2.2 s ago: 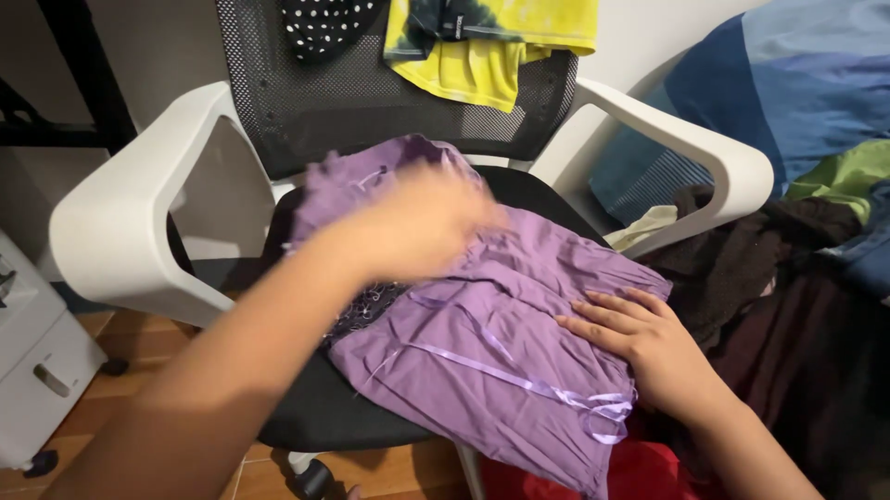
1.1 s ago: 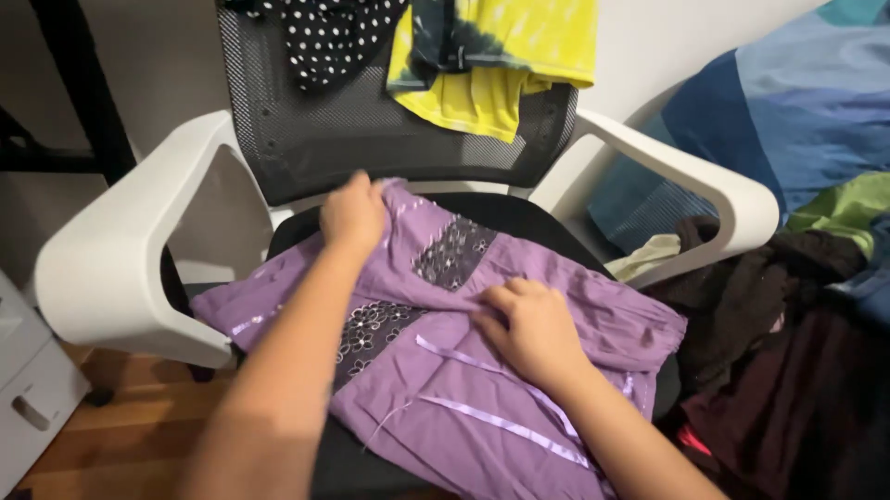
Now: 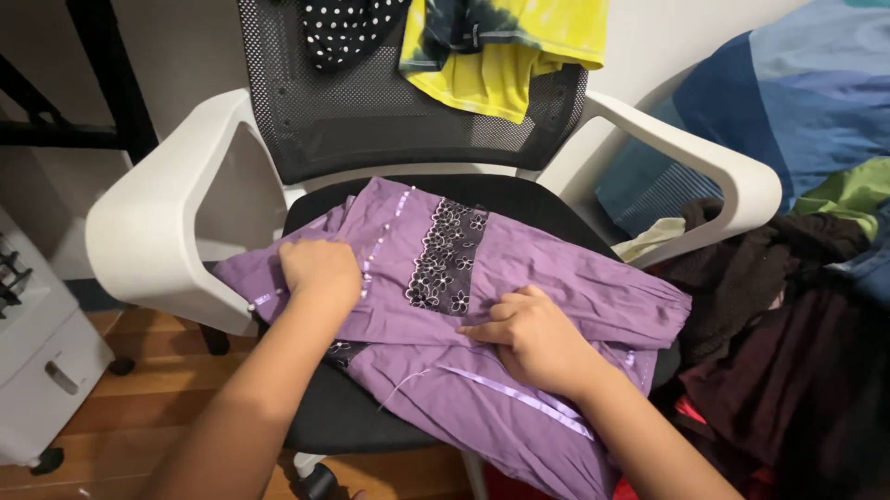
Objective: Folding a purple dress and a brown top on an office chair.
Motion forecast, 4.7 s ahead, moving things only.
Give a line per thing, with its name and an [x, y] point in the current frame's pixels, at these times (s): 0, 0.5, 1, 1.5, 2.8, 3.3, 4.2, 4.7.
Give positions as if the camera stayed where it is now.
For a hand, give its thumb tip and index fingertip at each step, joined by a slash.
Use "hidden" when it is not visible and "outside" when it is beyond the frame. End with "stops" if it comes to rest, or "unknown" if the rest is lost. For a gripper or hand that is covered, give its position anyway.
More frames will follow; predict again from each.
purple dress with black lace: [459, 312] [463, 316] [478, 322] [461, 284] [448, 315] [454, 291] [457, 287] [443, 288]
left hand: [336, 247]/[335, 266] [507, 260]/[492, 221] [498, 266]/[498, 246] [460, 231]/[481, 249] [372, 274]/[348, 292] [365, 220]/[336, 232] [428, 254]/[409, 226] [370, 265]/[320, 252]
right hand: [492, 343]/[466, 343] [611, 299]/[636, 286] [657, 342]/[635, 339] [575, 271]/[574, 247] [558, 292]/[585, 313] [547, 207]/[559, 212] [473, 256]/[488, 231] [494, 262]/[512, 235]

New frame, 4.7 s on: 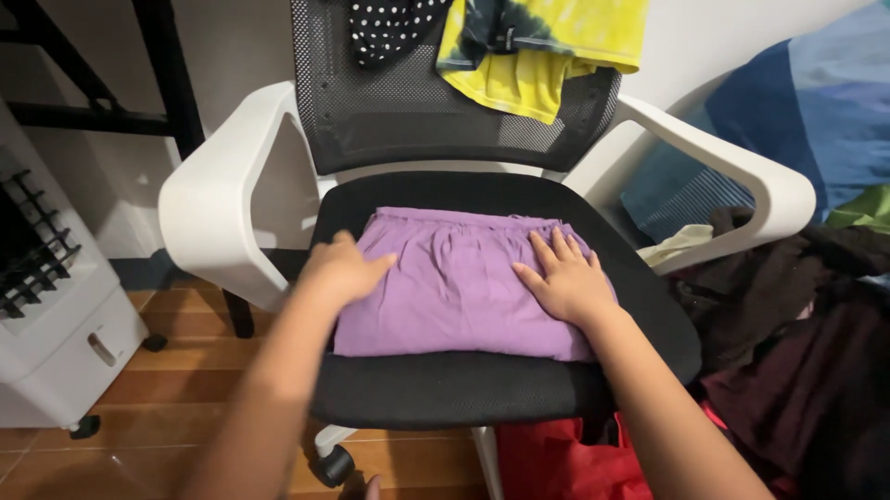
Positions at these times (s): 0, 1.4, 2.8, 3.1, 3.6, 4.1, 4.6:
purple dress with black lace: [466, 285] [534, 310] [480, 272] [464, 295] [487, 302] [454, 314] [467, 313]
left hand: [397, 259]/[347, 245] [459, 263]/[443, 271] [363, 200]/[387, 216] [423, 293]/[426, 298] [463, 304]/[428, 277] [426, 304]/[401, 290] [442, 300]/[417, 290]
right hand: [517, 261]/[534, 235] [606, 296]/[630, 304] [536, 328]/[550, 321] [489, 364]/[504, 344] [618, 291]/[606, 306] [495, 320]/[502, 313] [508, 313]/[512, 307]

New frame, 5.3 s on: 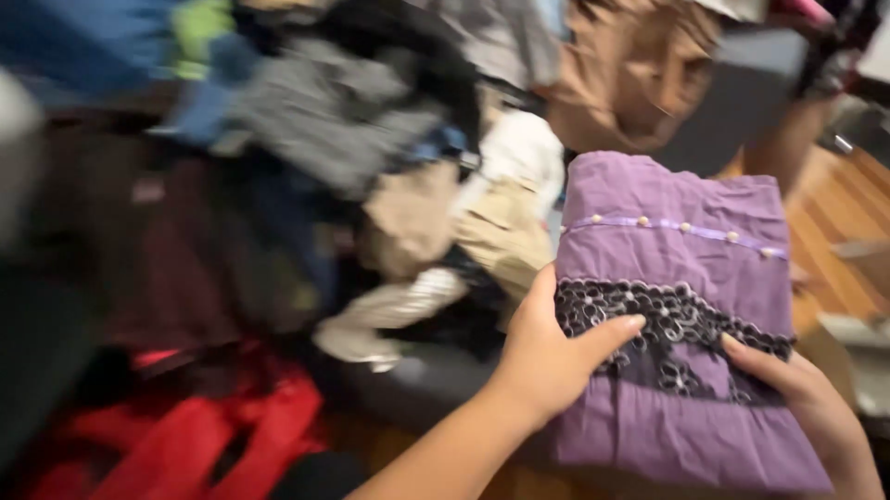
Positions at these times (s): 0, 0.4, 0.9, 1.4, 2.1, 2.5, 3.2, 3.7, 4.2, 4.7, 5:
purple dress with black lace: [679, 331] [724, 332] [797, 374] [815, 365] hidden hidden hidden hidden hidden hidden hidden
dark brown top: [70, 208] [70, 208] [70, 208] [70, 208] [70, 208] [70, 208] [27, 289] outside outside outside outside
left hand: [627, 330]/[589, 268] [693, 314]/[630, 280] [760, 348]/[694, 302] [670, 364]/[666, 346] [224, 268]/[209, 245] [212, 307]/[194, 282] [219, 297]/[145, 226] outside outside outside outside
right hand: [742, 349]/[723, 348] [754, 351]/[755, 343] [834, 398]/[842, 396] outside [308, 216]/[316, 187] [277, 243]/[280, 223] outside [222, 236]/[200, 194] [113, 158]/[34, 102] [200, 249]/[181, 224] [162, 244]/[161, 235]

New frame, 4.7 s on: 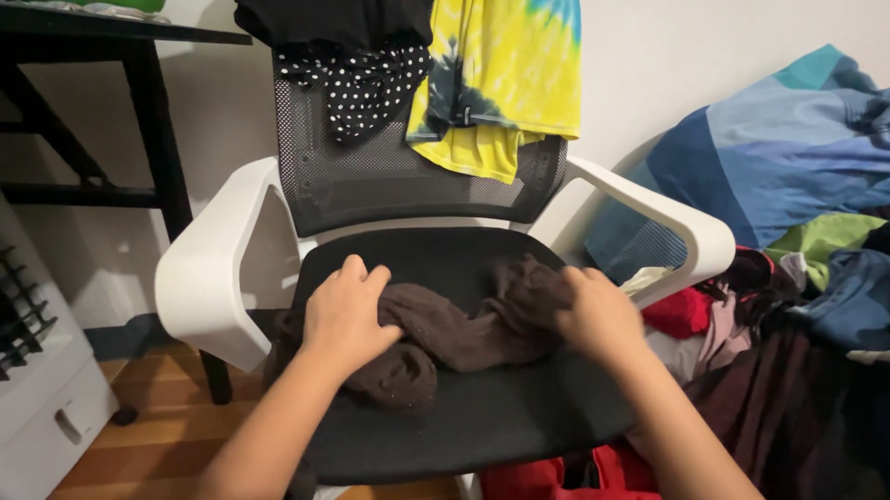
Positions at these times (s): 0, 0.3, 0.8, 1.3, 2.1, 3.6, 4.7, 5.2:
dark brown top: [438, 333] [434, 343] [505, 310] [428, 337] [451, 246] [524, 320] [490, 350] [473, 348]
left hand: [391, 331]/[381, 283] [357, 339]/[353, 324] [401, 325]/[398, 301] [420, 216]/[443, 214] [309, 251]/[327, 239] [375, 312]/[384, 302] [329, 308]/[321, 299] [345, 255]/[337, 218]
right hand: [569, 316]/[568, 292] [546, 297]/[547, 289] [651, 172]/[645, 186] [502, 327]/[463, 285] [629, 276]/[609, 250] [509, 420]/[505, 393] [528, 339]/[502, 349] [486, 377]/[465, 388]

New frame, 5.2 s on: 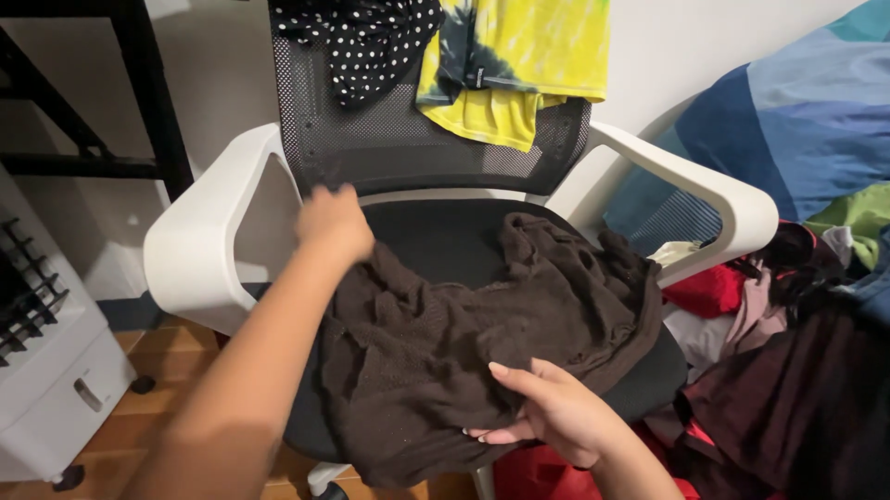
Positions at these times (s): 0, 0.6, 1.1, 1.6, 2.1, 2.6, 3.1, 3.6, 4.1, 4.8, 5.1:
dark brown top: [487, 340] [469, 353] [468, 349] [489, 281] [458, 279] [423, 283] [443, 331] [470, 338] [435, 299] [423, 283] [415, 275]
left hand: [352, 240]/[344, 200] [323, 416]/[322, 334] [370, 246]/[365, 244] [408, 212]/[403, 194] [369, 181]/[375, 177] [298, 184]/[302, 157] [343, 272]/[338, 233] [432, 306]/[420, 310] [339, 236]/[321, 238] [304, 200]/[315, 177] [243, 196]/[214, 193]
right hand: [500, 371]/[477, 381] [493, 474]/[483, 410] [468, 282]/[465, 272] [446, 250]/[460, 222] [432, 263]/[443, 212] [511, 257]/[507, 232] [513, 253]/[508, 219] [544, 292]/[547, 272] [477, 329]/[495, 341] [586, 216]/[587, 210] [629, 164]/[620, 133]

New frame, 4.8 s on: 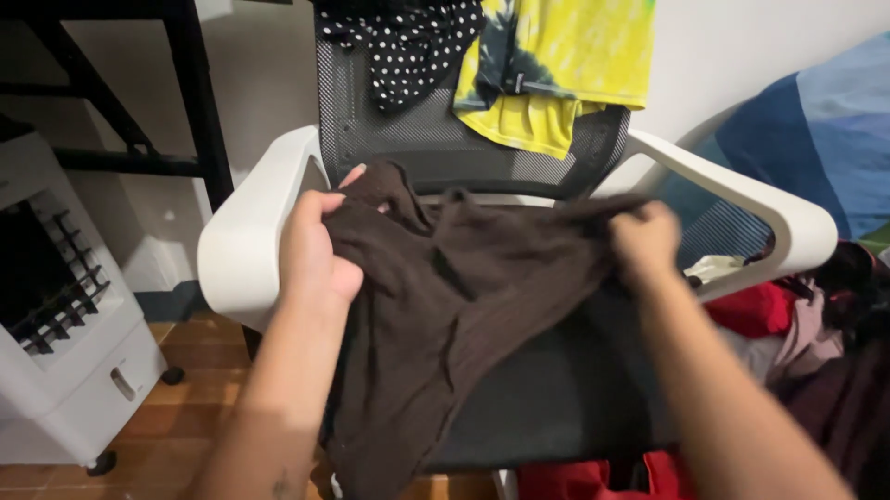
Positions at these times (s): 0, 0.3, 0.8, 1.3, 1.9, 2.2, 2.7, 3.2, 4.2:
dark brown top: [452, 285] [448, 277] [502, 327] [443, 287] [436, 284] [450, 290] [567, 319] [543, 302] [535, 351]
left hand: [340, 197]/[351, 173] [285, 190]/[259, 186] [495, 349]/[489, 298] [394, 177]/[393, 180] [381, 188]/[385, 183] [392, 202]/[392, 175] [454, 314]/[439, 305] [439, 265]/[429, 239] [410, 273]/[418, 270]
right hand: [620, 222]/[621, 215] [671, 169]/[663, 136] [538, 300]/[558, 312] [574, 208]/[580, 184] [462, 369]/[455, 322] [494, 305]/[488, 293] [704, 308]/[682, 310] [561, 313]/[578, 310] [639, 379]/[645, 353]

